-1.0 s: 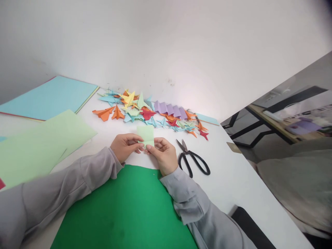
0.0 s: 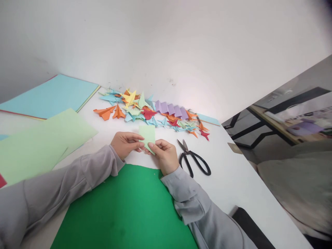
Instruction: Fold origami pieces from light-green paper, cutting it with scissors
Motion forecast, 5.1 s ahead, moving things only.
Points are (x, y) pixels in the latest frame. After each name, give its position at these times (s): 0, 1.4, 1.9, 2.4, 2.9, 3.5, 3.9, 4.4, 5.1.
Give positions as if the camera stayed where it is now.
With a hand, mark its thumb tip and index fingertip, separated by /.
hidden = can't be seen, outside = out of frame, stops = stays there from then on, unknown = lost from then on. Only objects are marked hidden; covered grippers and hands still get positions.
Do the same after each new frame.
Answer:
left hand: (147, 144)/(144, 140) (148, 146)/(135, 142) (147, 144)/(136, 141) (147, 142)/(135, 140) (145, 136)/(134, 137) (149, 146)/(143, 157) (149, 151)/(143, 160) (148, 150)/(142, 160) (149, 147)/(143, 156)

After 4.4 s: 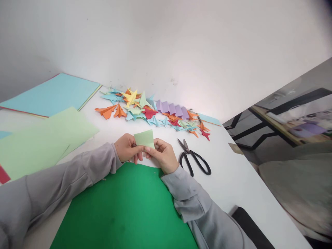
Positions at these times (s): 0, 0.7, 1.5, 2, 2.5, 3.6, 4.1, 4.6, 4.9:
small light-green origami paper: (145, 140) (145, 136) (143, 135) (144, 134) (143, 134) (143, 137) (143, 135) (142, 131) (140, 130)
left hand: (149, 149)/(143, 159) (149, 145)/(144, 155) (149, 142)/(144, 153) (150, 141)/(144, 152) (148, 143)/(143, 154) (150, 146)/(141, 155) (148, 142)/(142, 149) (147, 141)/(137, 145) (145, 138)/(133, 141)
right hand: (145, 147)/(148, 148) (146, 145)/(148, 150) (147, 141)/(146, 154) (147, 141)/(147, 154) (147, 142)/(148, 156) (145, 147)/(147, 154) (145, 143)/(155, 153) (146, 143)/(155, 154) (146, 147)/(152, 151)

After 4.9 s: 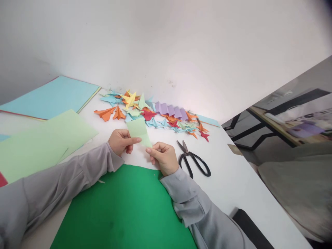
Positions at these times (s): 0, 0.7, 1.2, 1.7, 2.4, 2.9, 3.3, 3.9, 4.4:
small light-green origami paper: (139, 131) (140, 132) (139, 130) (143, 138) (143, 139) (143, 137) (143, 137) (145, 139) (143, 142)
left hand: (144, 139)/(131, 143) (144, 139)/(132, 143) (144, 138)/(131, 143) (147, 150)/(142, 152) (145, 151)/(141, 152) (145, 148)/(132, 147) (146, 146)/(131, 146) (147, 149)/(141, 151) (146, 153)/(138, 159)
right hand: (145, 148)/(151, 153) (144, 147)/(153, 155) (151, 144)/(148, 151) (145, 150)/(146, 154) (143, 151)/(148, 156) (144, 149)/(151, 158) (145, 149)/(150, 157) (144, 150)/(146, 154) (143, 155)/(146, 157)

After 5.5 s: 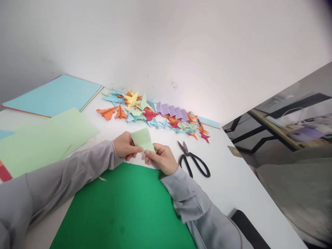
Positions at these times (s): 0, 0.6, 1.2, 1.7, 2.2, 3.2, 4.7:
small light-green origami paper: (143, 140) (145, 138) (144, 140) (143, 133) (143, 130) (146, 140) (149, 140)
left hand: (144, 151)/(136, 155) (143, 150)/(139, 150) (147, 151)/(140, 156) (146, 141)/(138, 144) (142, 135)/(141, 139) (145, 142)/(145, 137) (153, 149)/(148, 151)
right hand: (144, 152)/(146, 156) (148, 150)/(151, 155) (146, 150)/(152, 158) (149, 147)/(151, 156) (155, 141)/(157, 150) (146, 153)/(141, 143) (147, 147)/(150, 144)

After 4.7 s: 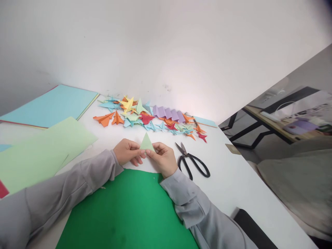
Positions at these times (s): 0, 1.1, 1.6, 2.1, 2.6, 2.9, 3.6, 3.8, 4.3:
left hand: (150, 153)/(146, 155) (150, 153)/(143, 157) (149, 152)/(142, 155) (150, 151)/(141, 155) (146, 142)/(143, 153) (151, 151)/(144, 156) (150, 153)/(144, 158) (149, 157)/(145, 155) (151, 158)/(144, 159)

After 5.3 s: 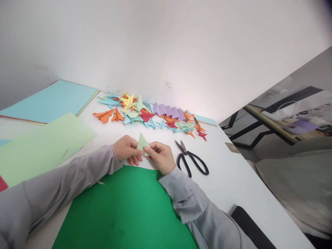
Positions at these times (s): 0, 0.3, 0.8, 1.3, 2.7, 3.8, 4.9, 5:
left hand: (149, 156)/(143, 157) (149, 156)/(143, 157) (150, 157)/(143, 160) (150, 153)/(143, 157) (147, 148)/(143, 152) (147, 154)/(140, 159) (149, 151)/(142, 155) (148, 148)/(141, 154)

